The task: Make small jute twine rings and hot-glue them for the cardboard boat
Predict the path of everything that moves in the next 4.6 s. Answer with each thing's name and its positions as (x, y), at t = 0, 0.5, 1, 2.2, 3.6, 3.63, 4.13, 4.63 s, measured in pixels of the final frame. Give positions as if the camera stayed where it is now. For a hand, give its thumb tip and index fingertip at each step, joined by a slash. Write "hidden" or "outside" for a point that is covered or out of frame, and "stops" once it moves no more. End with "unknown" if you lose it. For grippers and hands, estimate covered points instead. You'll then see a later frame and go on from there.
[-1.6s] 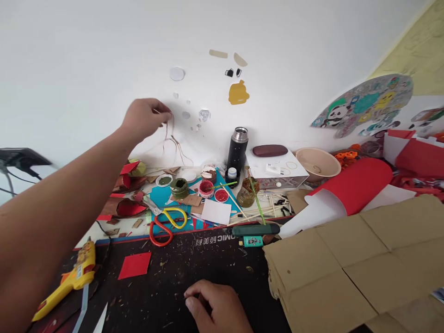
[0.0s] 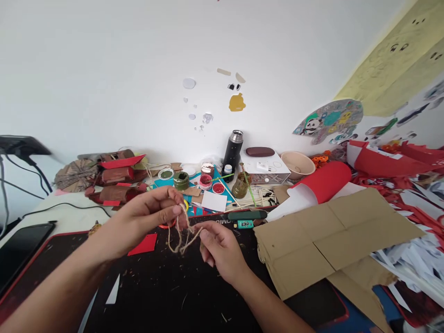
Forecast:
length of jute twine: (183, 231) (183, 241) (170, 226) (200, 238) (186, 231) stops
small dark brown stick: (184, 160) (190, 205) (196, 244) (207, 247) (207, 251) (207, 251) (207, 250) (208, 246)
left hand: (184, 207)/(184, 213) (183, 215)/(183, 219) (163, 210)/(159, 211) (176, 260)/(186, 264) (178, 172)/(178, 168) stops
right hand: (200, 227)/(191, 232) (186, 241)/(187, 245) (189, 250)/(194, 254) (206, 253)/(209, 254) (208, 253)/(207, 259) (208, 253)/(207, 259) (207, 253)/(206, 258) (209, 250)/(208, 254)

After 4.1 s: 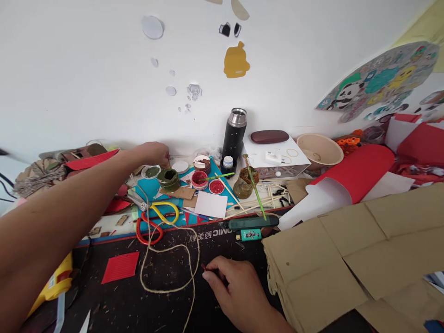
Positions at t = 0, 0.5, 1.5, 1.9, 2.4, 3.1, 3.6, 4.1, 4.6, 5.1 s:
length of jute twine: (177, 247) (177, 247) (177, 247) (195, 278) (184, 270) (136, 253) (157, 257) (146, 239) (143, 269) (140, 302)
small dark brown stick: (204, 267) (206, 263) (216, 236) (210, 243) hidden hidden hidden hidden hidden hidden
right hand: (204, 274)/(204, 278) (206, 270)/(205, 273) (219, 239)/(219, 243) (222, 232)/(221, 234) (197, 260)/(196, 256) (151, 267)/(155, 260) (150, 277)/(148, 261) (171, 263)/(174, 270) (176, 249)/(179, 253) (176, 257)/(182, 244)

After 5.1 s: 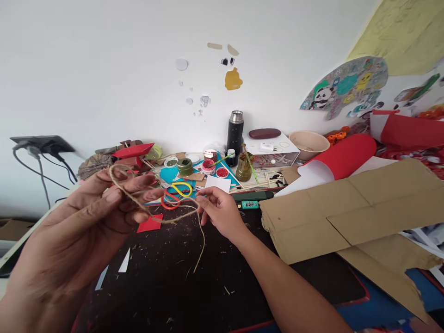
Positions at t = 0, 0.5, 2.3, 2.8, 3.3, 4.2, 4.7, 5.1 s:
length of jute twine: (169, 221) (178, 208) (181, 237) (168, 234) (181, 220) (179, 224) (191, 243) (179, 226)
left hand: (133, 188)/(134, 174) (171, 203)/(168, 183) unknown
right hand: (191, 198)/(195, 199) (180, 212)/(180, 210) (197, 200)/(200, 212) (197, 201)/(199, 213) (193, 210)/(191, 214) (196, 199)/(201, 210) (191, 206)/(198, 217) (194, 206)/(199, 216)

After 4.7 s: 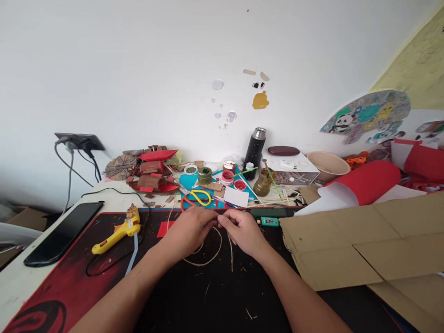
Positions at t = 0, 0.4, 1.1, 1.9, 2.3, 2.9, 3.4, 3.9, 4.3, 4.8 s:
length of jute twine: (212, 254) (200, 235) (202, 244) (202, 241) (202, 242) (204, 237) (205, 241) stops
left hand: (213, 220)/(218, 225) (197, 201)/(200, 203) (214, 217)/(218, 223) (210, 214)/(214, 219) (212, 217)/(213, 223) (209, 203)/(206, 209) (218, 215)/(212, 220) (219, 218)/(215, 222) (214, 214)/(209, 221) (214, 214)/(214, 219)
right hand: (215, 216)/(220, 228) (216, 216)/(220, 227) (216, 214)/(222, 226) (218, 212)/(221, 220) (218, 214)/(222, 219) (224, 206)/(225, 212) (221, 208)/(222, 212) (220, 209)/(222, 214) (216, 216)/(220, 220) (213, 222)/(218, 226)

